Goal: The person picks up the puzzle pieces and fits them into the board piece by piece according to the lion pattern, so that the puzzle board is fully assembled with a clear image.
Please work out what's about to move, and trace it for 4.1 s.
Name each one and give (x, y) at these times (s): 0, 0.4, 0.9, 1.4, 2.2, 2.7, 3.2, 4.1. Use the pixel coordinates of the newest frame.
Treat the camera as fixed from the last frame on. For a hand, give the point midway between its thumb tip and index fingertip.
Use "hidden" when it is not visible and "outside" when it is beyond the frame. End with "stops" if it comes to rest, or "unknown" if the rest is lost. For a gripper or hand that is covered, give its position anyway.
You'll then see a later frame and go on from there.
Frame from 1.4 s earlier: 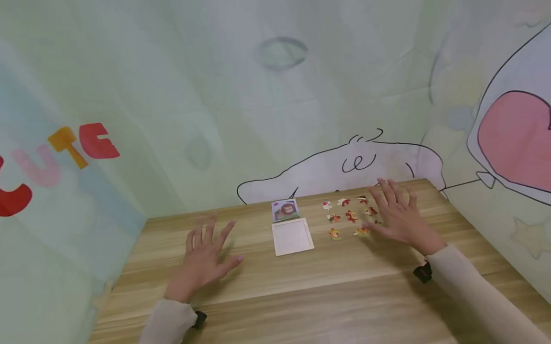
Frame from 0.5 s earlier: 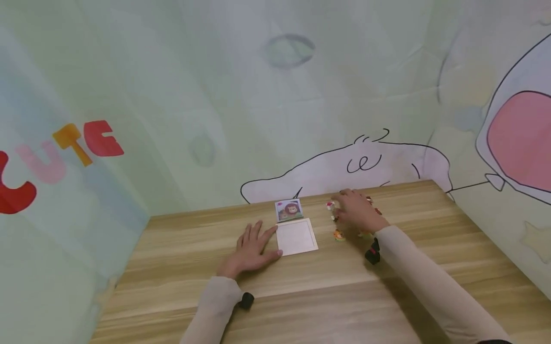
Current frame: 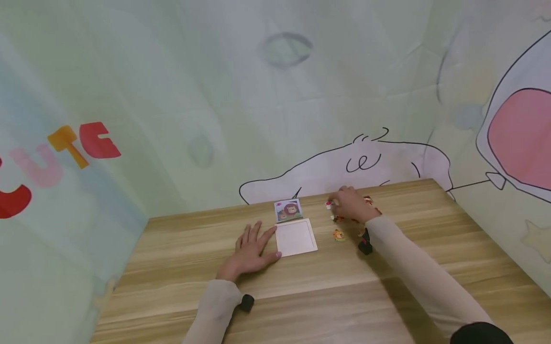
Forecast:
white puzzle piece with pink mark: (329, 204) (329, 203) (322, 204) (301, 214) (288, 230) (283, 230) stops
right hand: (319, 205) (321, 203) (313, 200) (292, 211) (278, 225) (275, 225) (280, 218) (330, 196)

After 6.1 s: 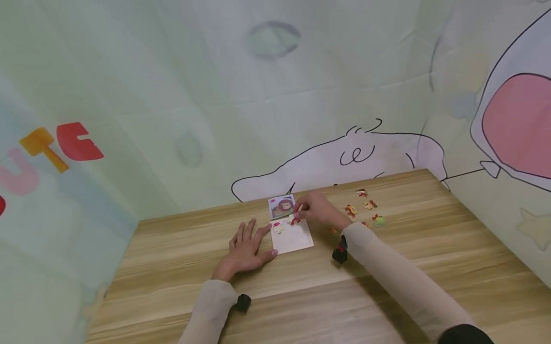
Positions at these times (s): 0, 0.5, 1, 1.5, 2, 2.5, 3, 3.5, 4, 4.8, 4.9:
puzzle piece with dark green and red corner: (362, 193) (362, 193) (362, 193) (362, 193) (362, 193) (362, 193) (362, 193) (362, 193) (361, 191) (338, 197) (333, 198)
right hand: (285, 214) (278, 219) (277, 219) (277, 217) (277, 211) (291, 203) (331, 189) (353, 191) (352, 192) (327, 193) (323, 195)

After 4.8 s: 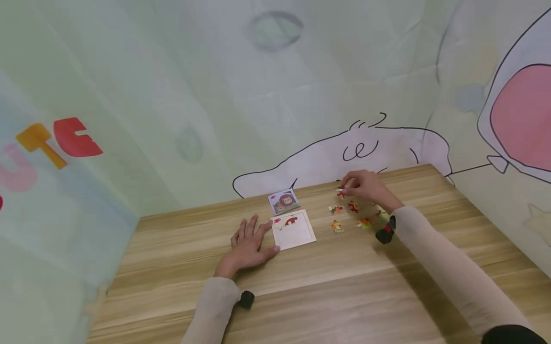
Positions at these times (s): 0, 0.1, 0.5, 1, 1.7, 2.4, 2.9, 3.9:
puzzle piece with dark green and red corner: (341, 193) (336, 195) (317, 206) (303, 217) stops
right hand: (330, 190) (325, 191) (307, 201) (294, 212) (290, 214) (293, 211) (319, 202) (324, 206)

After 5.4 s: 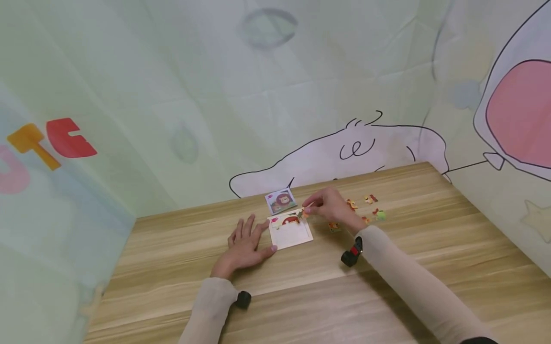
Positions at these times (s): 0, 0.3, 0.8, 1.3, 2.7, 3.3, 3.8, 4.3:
puzzle piece with green, orange and red patches: (302, 214) (295, 219) (283, 227) (279, 230) stops
right hand: (294, 208) (288, 214) (275, 222) (271, 226) (271, 226) (286, 211) (317, 199) (336, 200)

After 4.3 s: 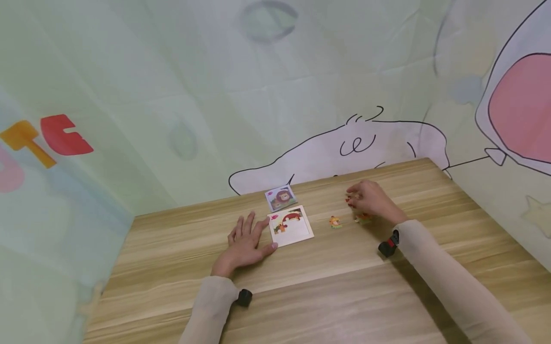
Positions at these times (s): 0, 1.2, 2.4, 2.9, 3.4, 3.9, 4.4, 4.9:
red and orange lion puzzle piece: (351, 201) (350, 196) (311, 206) (295, 218) (289, 223) stops
right hand: (337, 197) (337, 194) (300, 202) (286, 211) (278, 217) stops

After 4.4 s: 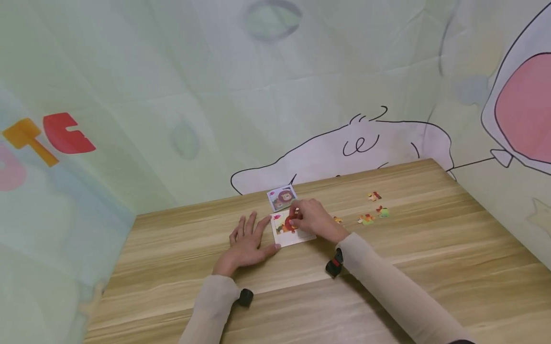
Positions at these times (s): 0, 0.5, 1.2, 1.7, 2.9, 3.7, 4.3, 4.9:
yellow and red lion face puzzle piece: (375, 196) (375, 196) (375, 196) hidden (375, 196) (365, 194) (338, 205) (311, 216)
right hand: (280, 219) (281, 217) (321, 193) (346, 188) (365, 195) (356, 191) (329, 202) (304, 211)

